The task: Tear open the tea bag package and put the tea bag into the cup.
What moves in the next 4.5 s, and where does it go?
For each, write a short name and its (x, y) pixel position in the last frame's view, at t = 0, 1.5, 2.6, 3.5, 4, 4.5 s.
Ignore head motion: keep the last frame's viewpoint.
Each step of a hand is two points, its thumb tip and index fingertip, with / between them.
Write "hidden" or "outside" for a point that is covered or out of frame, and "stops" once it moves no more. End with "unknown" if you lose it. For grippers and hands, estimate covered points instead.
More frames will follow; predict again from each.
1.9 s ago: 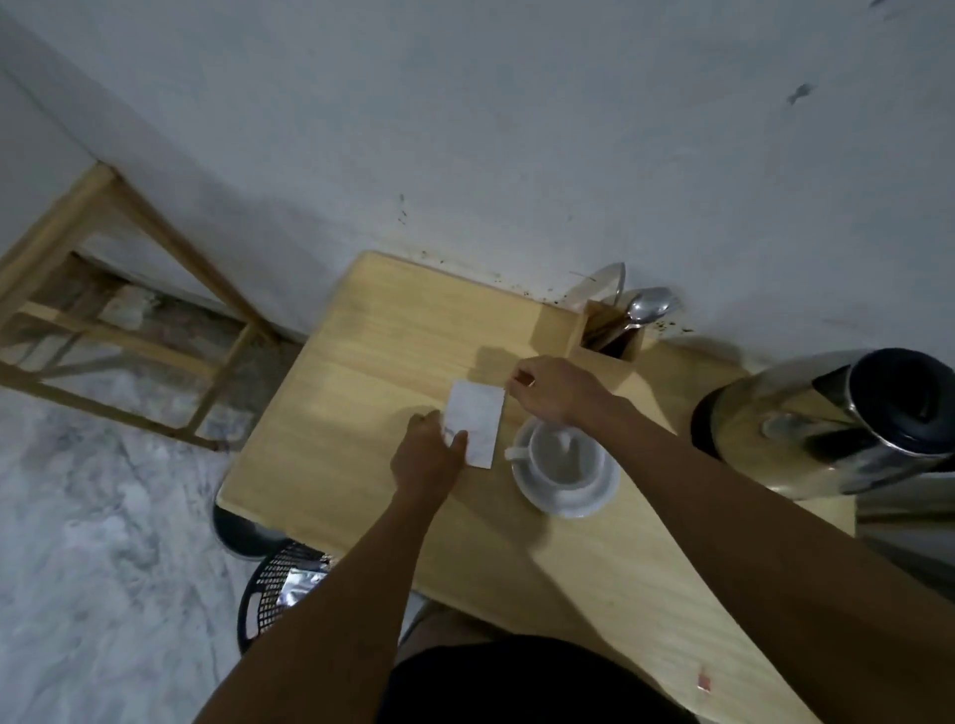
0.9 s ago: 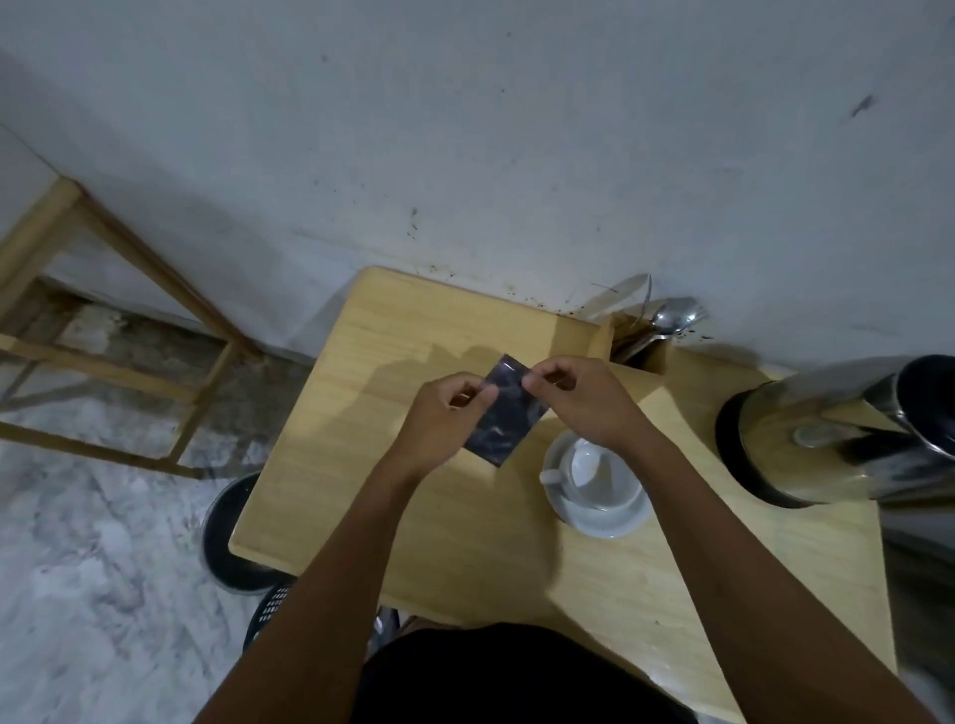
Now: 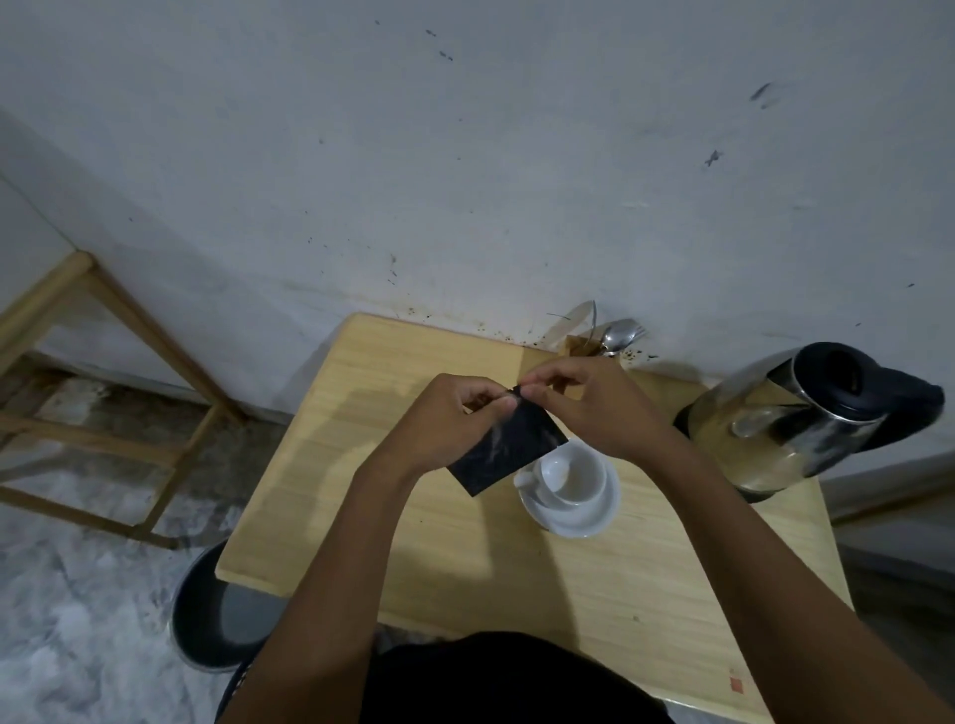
silver foil tea packet: (506, 443) (509, 427) (507, 416) (467, 417) (449, 435) (474, 435)
narrow foil strip: hidden hidden hidden (605, 392) (503, 435) hidden
left hand: (511, 394)/(521, 405) (505, 360)/(520, 384) (517, 367)/(530, 385) (463, 375)/(479, 386) (450, 394)/(461, 408) (468, 396)/(482, 405)
right hand: (524, 387)/(516, 386) (525, 363)/(526, 366) (533, 369)/(528, 368) (624, 399)/(628, 389) (510, 409)/(511, 408) (520, 427)/(515, 431)

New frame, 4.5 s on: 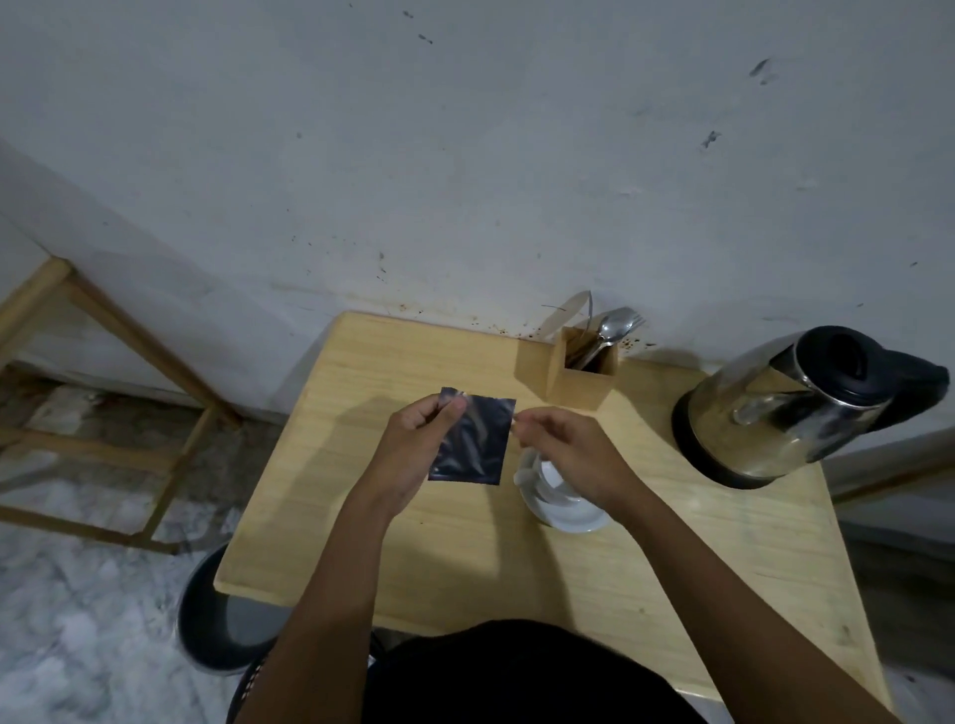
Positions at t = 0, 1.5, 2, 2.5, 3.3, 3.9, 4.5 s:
silver foil tea packet: (472, 437) (615, 460) (608, 456) (595, 456) (595, 455) stops
left hand: (464, 398)/(479, 405) (529, 473)/(541, 470) (536, 472)/(551, 466) (558, 443)/(565, 443) (542, 478)/(542, 454) stops
right hand: (519, 427)/(513, 431) (622, 445)/(630, 437) (609, 436)/(611, 428) (608, 442)/(606, 423) (628, 453)/(624, 439) (631, 444)/(630, 427) (636, 447)/(632, 437)

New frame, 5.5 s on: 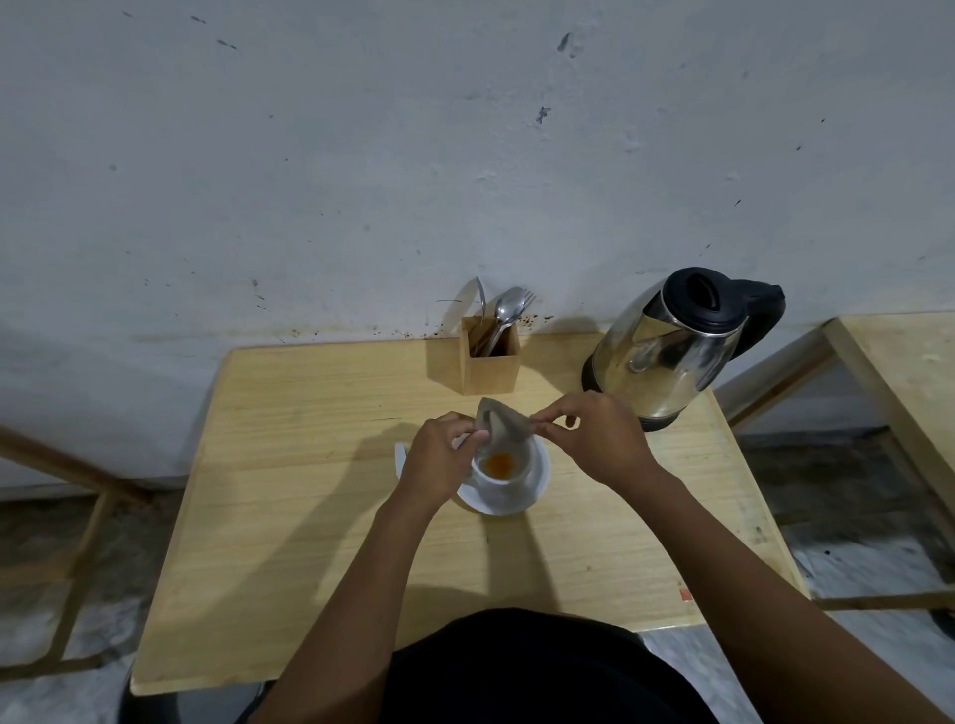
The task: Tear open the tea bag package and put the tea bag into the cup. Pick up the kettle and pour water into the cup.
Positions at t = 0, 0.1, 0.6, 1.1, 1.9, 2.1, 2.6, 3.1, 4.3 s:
silver foil tea packet: (503, 425) (504, 430) (511, 427) (510, 429) (517, 420) (509, 422) (491, 452) (407, 455) (395, 464)
left hand: (484, 433)/(489, 442) (487, 428)/(488, 427) (491, 425)/(494, 427) (493, 422)/(493, 422) (467, 407)/(471, 406) (456, 393)/(480, 440) (479, 432)/(479, 459) (392, 445)/(380, 470) (473, 452)/(470, 447)
right hand: (532, 422)/(530, 417) (533, 424)/(530, 418) (535, 419)/(535, 420) (537, 419)/(534, 421) (555, 418)/(556, 417) (551, 432)/(549, 426) (524, 422)/(509, 431) (506, 431)/(509, 418) (612, 403)/(621, 384)

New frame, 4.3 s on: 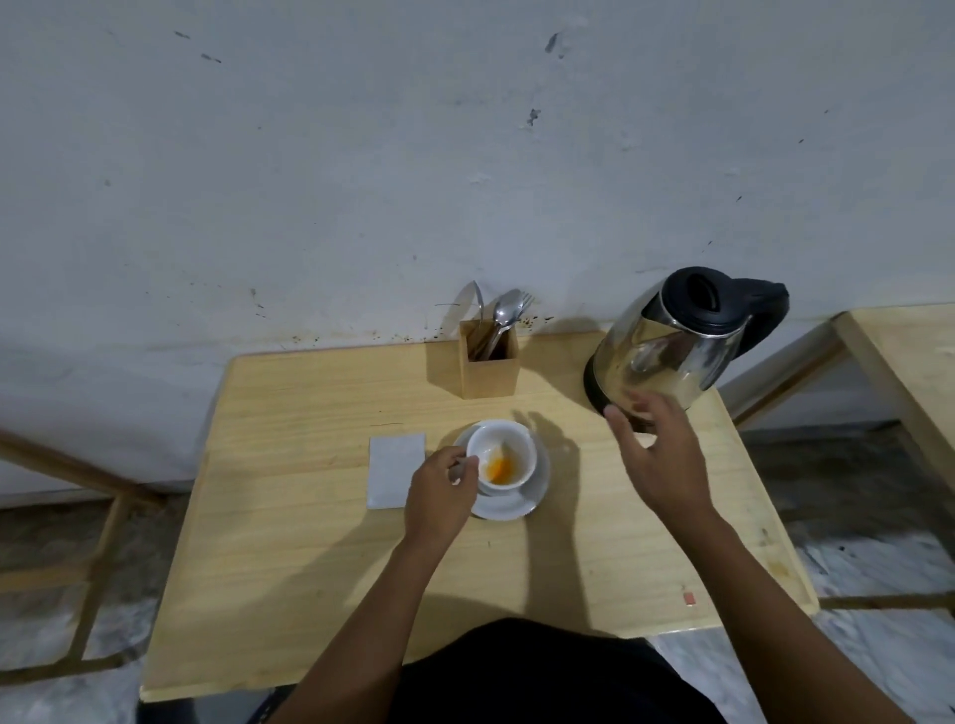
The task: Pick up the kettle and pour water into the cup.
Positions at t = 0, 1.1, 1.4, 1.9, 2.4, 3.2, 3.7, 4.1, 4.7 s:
steel electric kettle with black handle: (676, 345) (672, 349) (668, 348) (667, 342) (669, 380) (633, 417) (636, 405) (652, 387) (664, 381)
right hand: (611, 409)/(620, 388) (734, 274)/(753, 310) (727, 275)/(778, 300) (741, 259)/(766, 297) (655, 283)/(732, 292) (544, 380)/(572, 356) (535, 376)/(565, 347) (546, 360)/(579, 325) (555, 354)/(590, 324)

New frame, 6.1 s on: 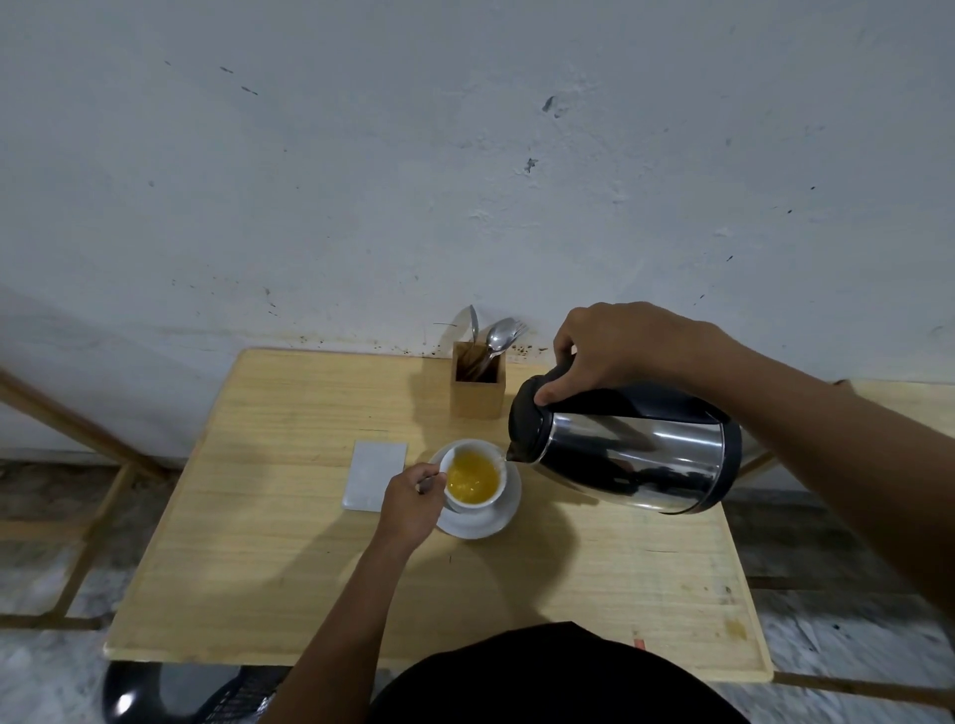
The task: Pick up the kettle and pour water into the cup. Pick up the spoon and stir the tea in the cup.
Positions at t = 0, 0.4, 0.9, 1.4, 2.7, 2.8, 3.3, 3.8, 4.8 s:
steel electric kettle with black handle: (624, 442) (617, 439) (657, 392) (639, 389) (647, 396) (661, 393) stops
metal spoon: (475, 334) (475, 334) (475, 334) (475, 334) (475, 334) (475, 334) (475, 334) (478, 340) (538, 422)
right hand: (531, 395)/(566, 374) (605, 357)/(638, 378) (737, 314)/(749, 358) (714, 317)/(729, 354) (709, 344)/(713, 336) (658, 350)/(661, 340) (484, 357)/(483, 371) (473, 343)/(471, 359) (542, 409)/(537, 412)

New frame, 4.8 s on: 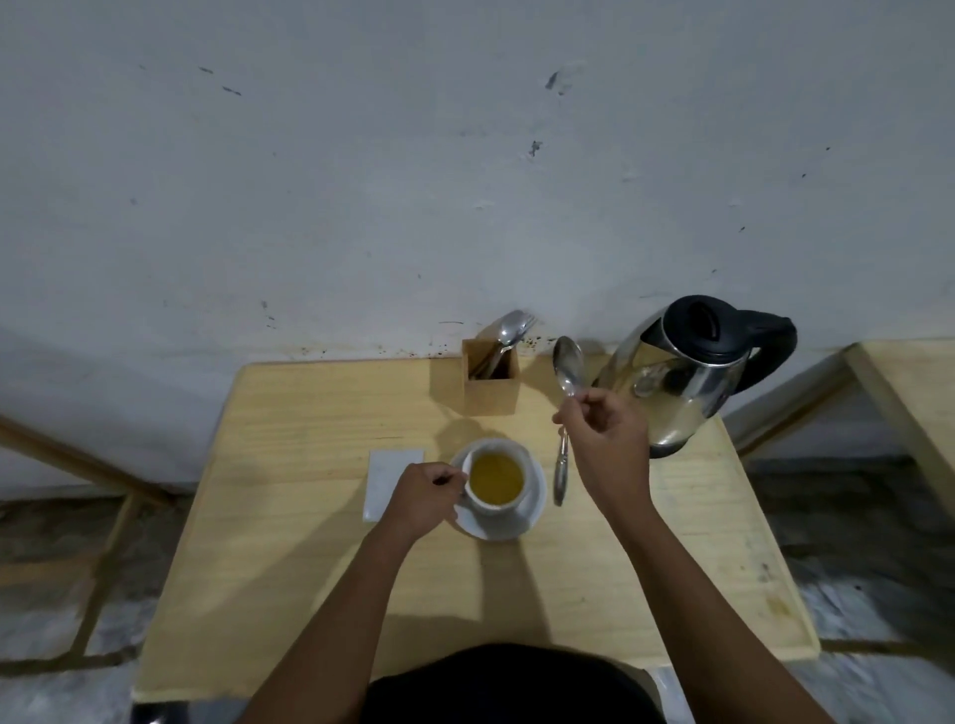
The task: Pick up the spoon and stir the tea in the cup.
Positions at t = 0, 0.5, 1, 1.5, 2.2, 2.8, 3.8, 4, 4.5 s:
metal spoon: (566, 417) (563, 466) (548, 475) (538, 486) (519, 462) (518, 459) (502, 459) (516, 457) (514, 461)
right hand: (568, 402)/(563, 405) (562, 480)/(553, 466) (555, 480)/(546, 473) (558, 480)/(545, 483) (539, 446)/(542, 452) (532, 442)/(538, 436) (513, 445)/(515, 444) (527, 439)/(537, 435) (528, 445)/(534, 448)

